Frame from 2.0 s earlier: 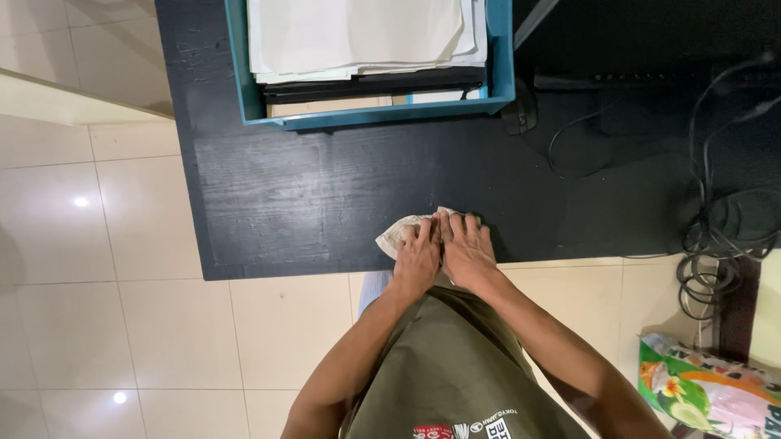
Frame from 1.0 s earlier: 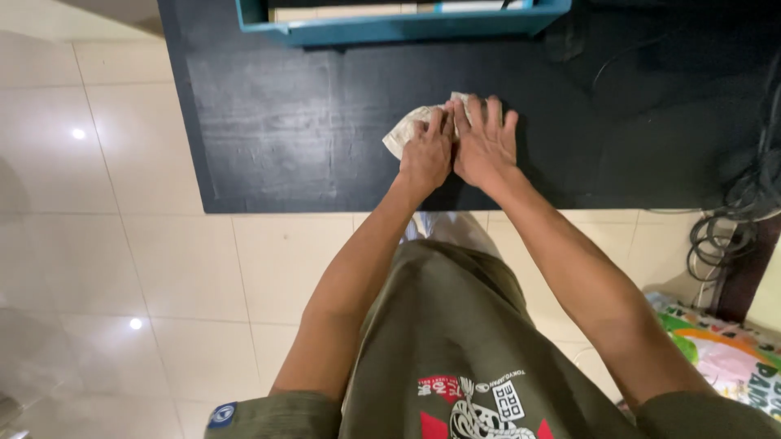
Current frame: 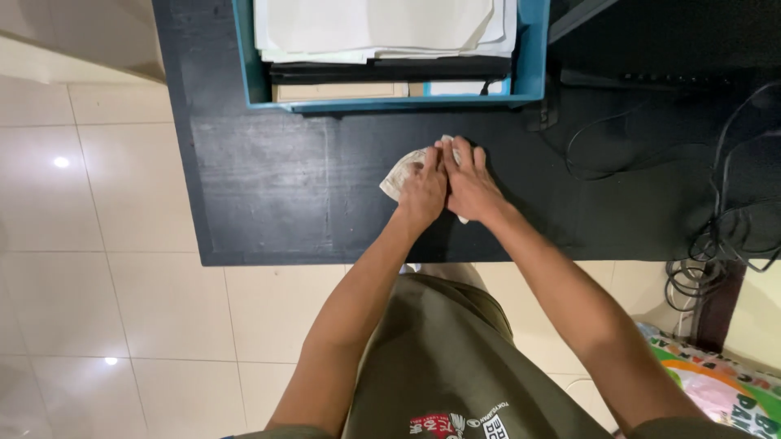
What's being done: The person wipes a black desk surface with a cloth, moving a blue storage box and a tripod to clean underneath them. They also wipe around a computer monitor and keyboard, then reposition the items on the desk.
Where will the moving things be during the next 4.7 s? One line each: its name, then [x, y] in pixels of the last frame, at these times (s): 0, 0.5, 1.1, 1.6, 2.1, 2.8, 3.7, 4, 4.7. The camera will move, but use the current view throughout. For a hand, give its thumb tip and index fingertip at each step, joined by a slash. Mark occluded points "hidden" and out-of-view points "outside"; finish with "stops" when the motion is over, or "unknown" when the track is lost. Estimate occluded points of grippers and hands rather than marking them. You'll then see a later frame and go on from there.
off-white cleaning cloth: [427, 172] [431, 149] [421, 229] [418, 196] [413, 148] [428, 227] [434, 145] [434, 144] [446, 222]
left hand: [441, 181]/[445, 147] [442, 163]/[440, 124] [425, 247]/[427, 209] [427, 212]/[426, 176] [422, 159]/[420, 121] [432, 253]/[436, 208] [440, 158]/[440, 121] [446, 158]/[445, 125] [452, 244]/[469, 198]
right hand: [446, 191]/[447, 141] [446, 169]/[447, 118] [441, 245]/[434, 206] [440, 215]/[432, 168] [432, 165]/[424, 116] [450, 241]/[446, 205] [446, 159]/[447, 112] [452, 157]/[452, 116] [469, 236]/[472, 201]

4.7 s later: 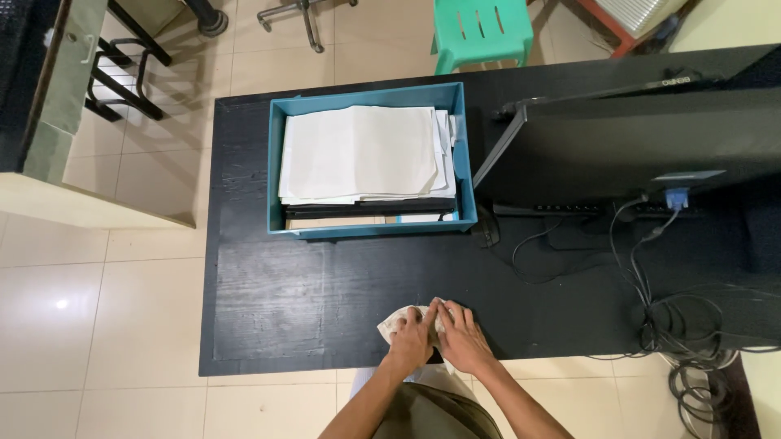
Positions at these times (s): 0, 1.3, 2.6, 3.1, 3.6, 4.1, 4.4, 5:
off-white cleaning cloth: [421, 323] [423, 260] [458, 318] [448, 261] [446, 268] [450, 322] [446, 304] [440, 256]
left hand: [428, 345]/[438, 301] [432, 271]/[428, 237] [465, 334]/[465, 298] [455, 270]/[454, 240] [452, 284]/[452, 249] [455, 342]/[457, 303] [458, 320]/[454, 279] [454, 266]/[449, 230]
right hand: [441, 335]/[441, 303] [433, 268]/[437, 238] [476, 334]/[472, 298] [464, 272]/[456, 240] [465, 282]/[460, 248] [466, 339]/[466, 305] [463, 318]/[462, 281] [450, 266]/[453, 231]

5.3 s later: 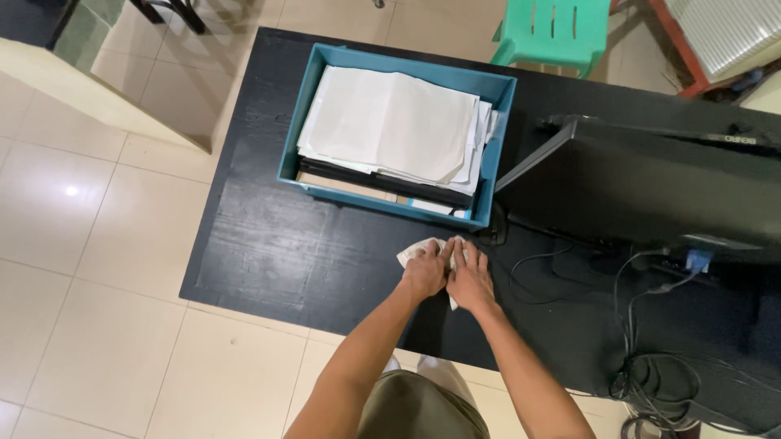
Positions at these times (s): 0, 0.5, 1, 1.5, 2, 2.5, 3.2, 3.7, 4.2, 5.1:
off-white cleaning cloth: [437, 259] [430, 321] [429, 325] [437, 274] [440, 253] [446, 319] [463, 291] [477, 265] [481, 302] [491, 292]
left hand: [451, 273]/[453, 239] [435, 344]/[437, 304] [428, 352]/[436, 308] [445, 288]/[448, 255] [449, 264]/[455, 232] [440, 348]/[452, 305] [464, 307]/[473, 274] [478, 280]/[492, 247] [475, 323]/[493, 286] [492, 308]/[509, 276]
right hand: [452, 275]/[458, 240] [442, 342]/[447, 306] [443, 346]/[445, 310] [450, 289]/[458, 255] [452, 268]/[462, 236] [453, 344]/[464, 309] [472, 315]/[482, 278] [487, 282]/[502, 248] [491, 327]/[503, 293] [501, 308]/[511, 273]

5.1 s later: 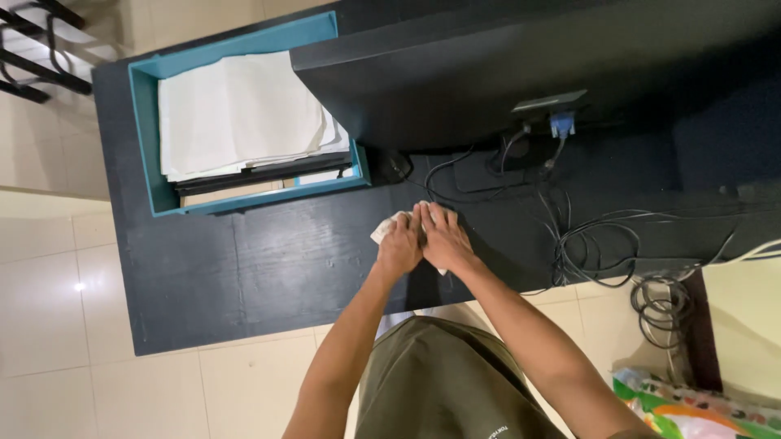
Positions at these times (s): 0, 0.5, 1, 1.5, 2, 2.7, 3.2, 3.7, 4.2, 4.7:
off-white cleaning cloth: [411, 228] [422, 244] [435, 273] [418, 222] [411, 204] [421, 249] [430, 286] [440, 284] [454, 226] [453, 244]
left hand: [421, 242]/[421, 206] [427, 265]/[426, 223] [444, 296]/[435, 258] [430, 236]/[419, 200] [422, 218]/[420, 180] [427, 271]/[426, 235] [437, 310]/[436, 272] [453, 306]/[447, 263] [461, 242]/[462, 202] [463, 273]/[458, 231]
right hand: [425, 239]/[422, 203] [444, 258]/[434, 222] [451, 291]/[444, 255] [431, 235]/[427, 197] [424, 218]/[427, 178] [437, 268]/[435, 232] [446, 311]/[446, 273] [456, 305]/[456, 263] [470, 241]/[471, 198] [471, 272]/[467, 232]

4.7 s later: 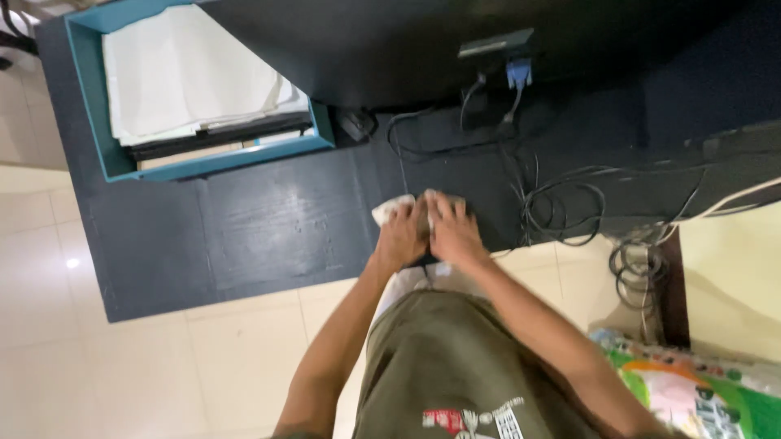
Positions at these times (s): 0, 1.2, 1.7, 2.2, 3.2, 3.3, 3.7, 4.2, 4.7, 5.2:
off-white cleaning cloth: [417, 211] [409, 221] [401, 180] [397, 177] [429, 245] [431, 243] [441, 213] [440, 178] [439, 231] [447, 236]
left hand: [428, 239]/[422, 197] [417, 262]/[406, 218] [406, 214]/[401, 176] [405, 207]/[398, 169] [438, 275]/[434, 241] [441, 270]/[436, 238] [451, 246]/[445, 210] [446, 213]/[445, 172] [438, 265]/[443, 225] [445, 269]/[451, 233]
right hand: [435, 238]/[431, 198] [423, 260]/[414, 217] [404, 225]/[402, 171] [407, 226]/[404, 169] [445, 280]/[455, 244] [444, 271]/[456, 238] [458, 235]/[461, 201] [457, 209]/[460, 166] [459, 256]/[462, 226] [461, 267]/[471, 236]

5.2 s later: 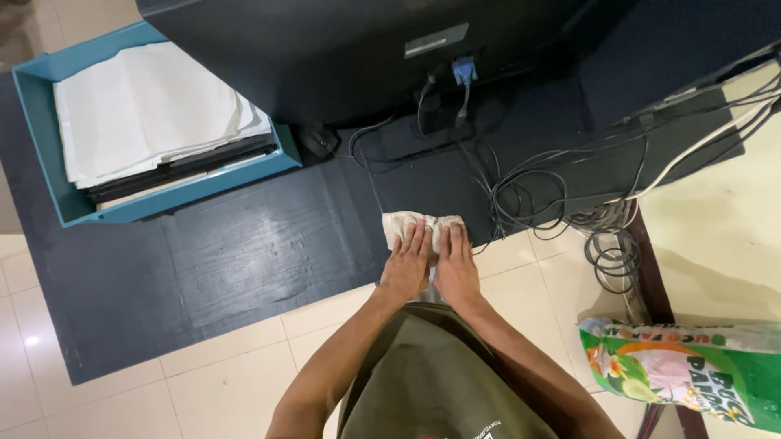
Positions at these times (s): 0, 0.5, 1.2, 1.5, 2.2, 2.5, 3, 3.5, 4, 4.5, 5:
off-white cleaning cloth: [423, 232] [437, 187] [443, 165] [462, 197] [470, 153] [469, 152] [480, 213] [482, 207] [550, 104] [531, 112] [500, 138]
left hand: [427, 265]/[427, 228] [444, 221]/[442, 185] [451, 198]/[444, 159] [470, 243]/[466, 194] [477, 199]/[474, 152] [471, 190]/[470, 148] [482, 258]/[486, 210] [473, 230]/[486, 202] [507, 207]/[505, 177] [464, 229]/[461, 204] [471, 222]/[468, 196]
right hand: [441, 260]/[446, 229] [450, 216]/[457, 180] [459, 188]/[464, 148] [479, 227]/[485, 184] [480, 168]/[488, 135] [481, 174]/[487, 139] [497, 246]/[504, 205] [493, 228]/[497, 199] [578, 116]/[574, 80] [511, 137]/[546, 103] [501, 163]/[499, 139]

